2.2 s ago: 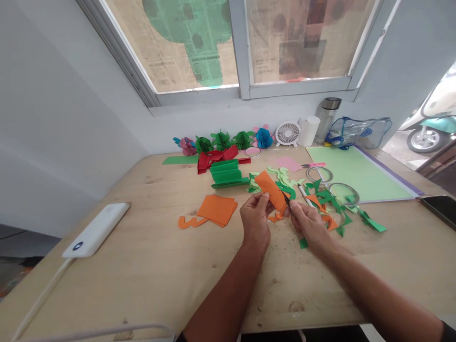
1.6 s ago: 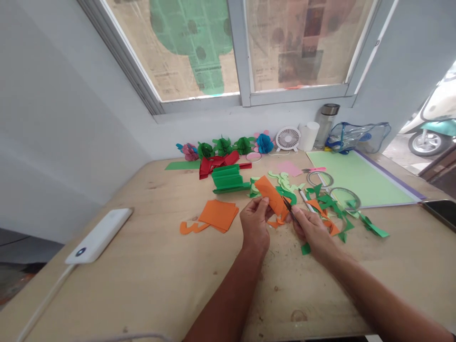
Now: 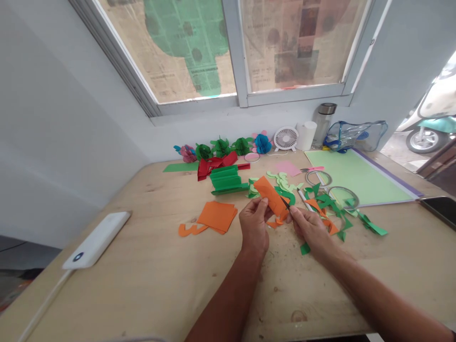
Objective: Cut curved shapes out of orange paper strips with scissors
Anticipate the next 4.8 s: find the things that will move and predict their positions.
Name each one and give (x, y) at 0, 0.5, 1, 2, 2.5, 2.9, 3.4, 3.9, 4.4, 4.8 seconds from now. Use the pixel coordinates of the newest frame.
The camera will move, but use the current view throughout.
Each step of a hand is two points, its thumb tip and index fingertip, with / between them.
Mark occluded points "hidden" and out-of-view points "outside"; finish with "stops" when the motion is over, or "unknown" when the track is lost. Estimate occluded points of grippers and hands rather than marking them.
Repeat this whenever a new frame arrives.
folded orange paper strip: (271, 197) (273, 197) (273, 198) (276, 199) (276, 200) (278, 201) stops
left hand: (270, 198)/(267, 201) (272, 199)/(270, 200) (271, 198)/(269, 200) (274, 199)/(272, 201) (275, 200)/(272, 203) (277, 202)/(274, 204) (281, 203)/(277, 206) stops
right hand: (290, 206)/(287, 224) (290, 206)/(288, 225) (290, 206)/(289, 225) (292, 206)/(289, 225) (293, 207)/(289, 225) (293, 206)/(291, 224) (294, 206)/(306, 229) (293, 204)/(305, 226) (295, 205)/(307, 227) (295, 206)/(295, 226)

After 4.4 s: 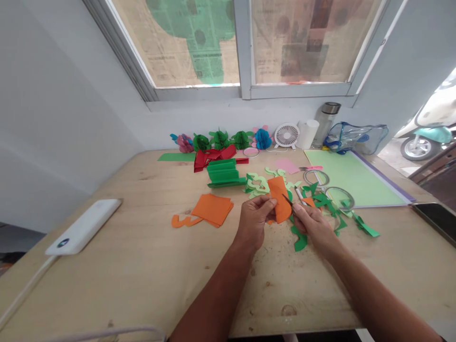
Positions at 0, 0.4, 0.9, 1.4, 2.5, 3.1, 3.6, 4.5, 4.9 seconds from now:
folded orange paper strip: (280, 199) (279, 199) (278, 200) (277, 200) (293, 211) (290, 215) (289, 216) (290, 216) (286, 211)
small black-bladed snip scissors: (291, 205) (292, 208) (291, 208) (290, 208) (308, 198) (303, 203) (302, 204) (302, 202) (305, 197)
left hand: (279, 200)/(275, 202) (278, 200)/(276, 203) (276, 200)/(275, 203) (277, 200)/(273, 203) (294, 211)/(289, 215) (284, 201)/(282, 206) (283, 203)/(281, 206) (292, 214)/(288, 218) (289, 210)/(284, 215)
right hand: (293, 203)/(303, 226) (293, 204)/(291, 224) (293, 207)/(292, 226) (293, 207)/(294, 227) (293, 209)/(307, 216) (287, 213)/(301, 219) (286, 214)/(299, 219) (288, 213)/(302, 219) (299, 204)/(299, 214)

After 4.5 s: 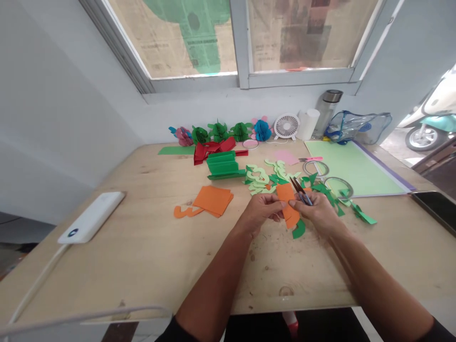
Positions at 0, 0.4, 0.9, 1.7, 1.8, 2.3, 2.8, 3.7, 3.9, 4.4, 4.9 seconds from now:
folded orange paper strip: (288, 205) (284, 200) (276, 191) (277, 190) stops
small black-bladed snip scissors: (300, 191) (303, 186) (292, 195) (293, 200) (294, 201) hidden hidden hidden hidden hidden hidden
left hand: (289, 203)/(286, 207) (286, 199)/(282, 204) (275, 192)/(272, 194) (276, 190)/(273, 195) (277, 190)/(274, 195) (281, 190)/(277, 196) (278, 191)/(279, 201) stops
right hand: (285, 202)/(300, 208) (296, 193)/(297, 203) (295, 194)/(292, 215) (292, 195)/(303, 218) (292, 194)/(305, 216) (291, 194)/(300, 216) (289, 196)/(284, 213) (285, 199)/(289, 218) (284, 199)/(285, 216) stops

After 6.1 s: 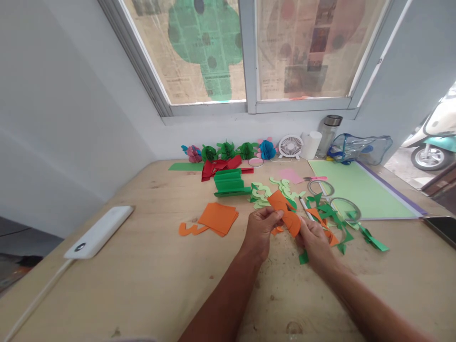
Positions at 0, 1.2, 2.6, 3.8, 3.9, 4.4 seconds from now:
folded orange paper strip: (285, 212) (287, 219) (294, 227) stops
small black-bladed snip scissors: (300, 226) (314, 206) (307, 210) stops
left hand: (285, 211)/(283, 214) (287, 219)/(284, 222) (292, 215)/(291, 220) (284, 216)/(286, 220) stops
right hand: (292, 216)/(297, 236) (303, 209)/(303, 216) (293, 218)/(303, 226) stops

